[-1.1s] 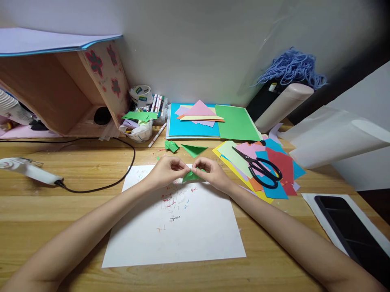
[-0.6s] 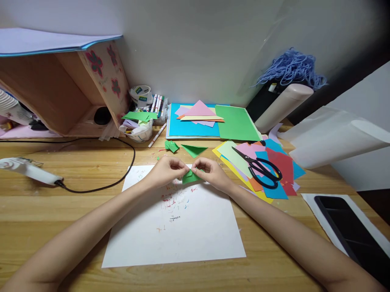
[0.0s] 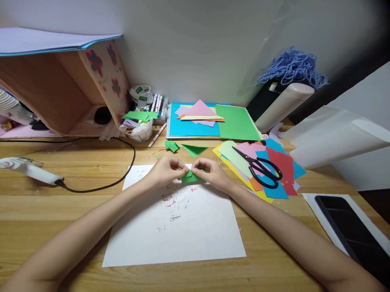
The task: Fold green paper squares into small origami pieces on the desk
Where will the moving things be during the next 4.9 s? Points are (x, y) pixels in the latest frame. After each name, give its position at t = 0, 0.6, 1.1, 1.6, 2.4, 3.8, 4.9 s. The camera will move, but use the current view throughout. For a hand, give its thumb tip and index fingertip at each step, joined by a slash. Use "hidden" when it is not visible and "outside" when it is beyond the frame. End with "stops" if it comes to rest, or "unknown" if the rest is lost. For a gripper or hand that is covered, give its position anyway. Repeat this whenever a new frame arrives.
left hand: (187, 172)/(187, 174) (189, 171)/(188, 174) (190, 174)/(190, 177) (190, 174)/(190, 176) (193, 166)/(190, 169) (191, 164)/(192, 165) (192, 170)/(188, 157)
right hand: (192, 170)/(193, 172) (192, 169)/(194, 170) (192, 171)/(194, 172) (192, 169)/(195, 171) (192, 165)/(195, 165) (200, 168)/(187, 162) (193, 167)/(195, 168)

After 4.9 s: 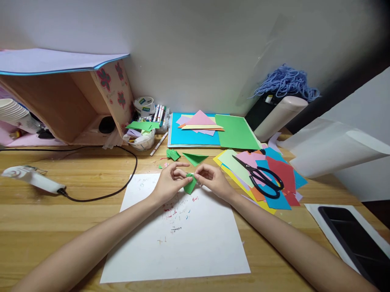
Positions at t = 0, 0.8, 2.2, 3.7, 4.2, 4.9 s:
small folded green paper piece: (190, 183) (190, 183) (191, 187) (193, 173) stops
left hand: (194, 179)/(189, 166) (193, 178)/(188, 164) (194, 181)/(191, 166) (195, 176)/(195, 178) (195, 175)/(195, 177) (195, 179)/(195, 175)
right hand: (194, 176)/(197, 177) (196, 174)/(197, 174) (194, 178)/(195, 180) (196, 172)/(198, 170) (201, 175)/(192, 171) (201, 175)/(190, 170)

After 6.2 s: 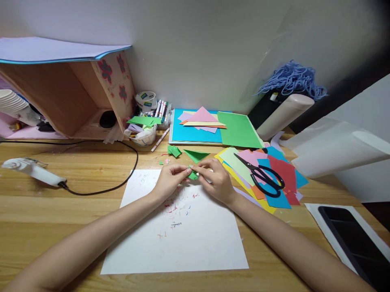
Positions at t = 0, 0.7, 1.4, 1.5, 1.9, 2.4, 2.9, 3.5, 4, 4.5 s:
left hand: (194, 170)/(194, 171) (193, 172)/(194, 175) (195, 174)/(191, 173) (195, 175)/(192, 175) (194, 174)/(191, 172) (195, 175)/(189, 163) (193, 172)/(186, 162) (193, 173)/(185, 162) (192, 174)/(186, 162) (193, 174)/(188, 164)
right hand: (201, 172)/(191, 167) (196, 172)/(199, 177) (197, 171)/(200, 176) (196, 172)/(199, 176) (196, 175)/(201, 177) (195, 177)/(201, 181) (195, 173)/(199, 176) (194, 174)/(199, 177) stops

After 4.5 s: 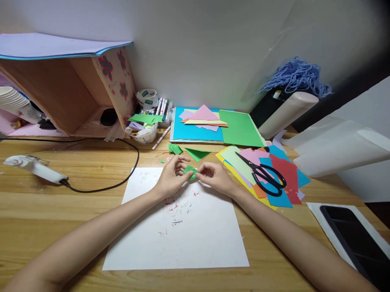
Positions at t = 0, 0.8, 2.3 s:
small folded green paper piece: (191, 173) (192, 173) (161, 144)
left hand: (194, 172)/(189, 162) (195, 172)/(190, 162) (163, 145)/(155, 143)
right hand: (197, 175)/(199, 177) (198, 174)/(199, 180) (199, 166)/(198, 167)

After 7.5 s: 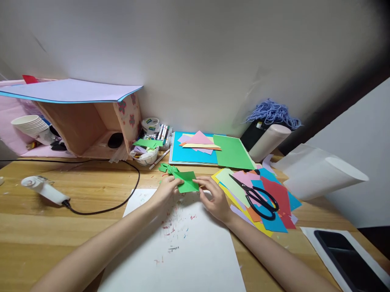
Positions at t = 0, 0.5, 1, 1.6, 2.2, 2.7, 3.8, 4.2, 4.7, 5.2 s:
creased green paper square: (186, 182) (186, 186) (189, 180) (189, 184) (189, 185) (190, 185) (190, 186) (190, 187) (192, 189) (192, 200)
left hand: (187, 178)/(187, 180) (190, 183)/(190, 182) (189, 181)/(192, 183) (193, 188)/(190, 188) (190, 184)/(189, 187) (191, 184)/(189, 187) (189, 183)/(184, 189) (189, 183)/(185, 188) (191, 187)/(185, 192) (193, 192)/(186, 203)
right hand: (202, 189)/(193, 181) (200, 192)/(189, 185) (199, 183)/(198, 187) (198, 185)/(200, 190) (199, 185)/(200, 177) (198, 183)/(200, 185) (197, 184)/(199, 185) (197, 184)/(200, 185) (199, 182)/(199, 184) (196, 187)/(196, 190)

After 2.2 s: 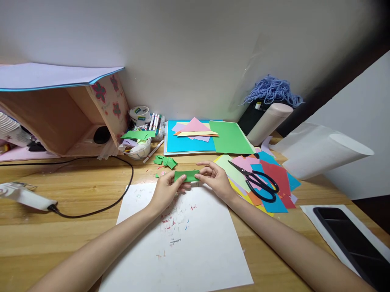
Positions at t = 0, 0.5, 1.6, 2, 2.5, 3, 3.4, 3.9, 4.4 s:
creased green paper square: (186, 176) (187, 177) (187, 178) (187, 178) (189, 180) (191, 192) (190, 186) (190, 185) (191, 188)
left hand: (187, 176)/(187, 179) (188, 175)/(187, 179) (186, 175)/(181, 181) (186, 175)/(182, 180) (189, 178)/(183, 184) (191, 183)/(185, 195) (187, 180)/(183, 192) (187, 180)/(184, 190) (190, 181)/(183, 194)
right hand: (197, 175)/(197, 166) (196, 174)/(198, 175) (195, 175)/(198, 176) (195, 174)/(198, 175) (197, 173)/(197, 174) (194, 178)/(194, 181) (190, 188)/(190, 187) (192, 182)/(193, 190) (196, 175)/(197, 190)

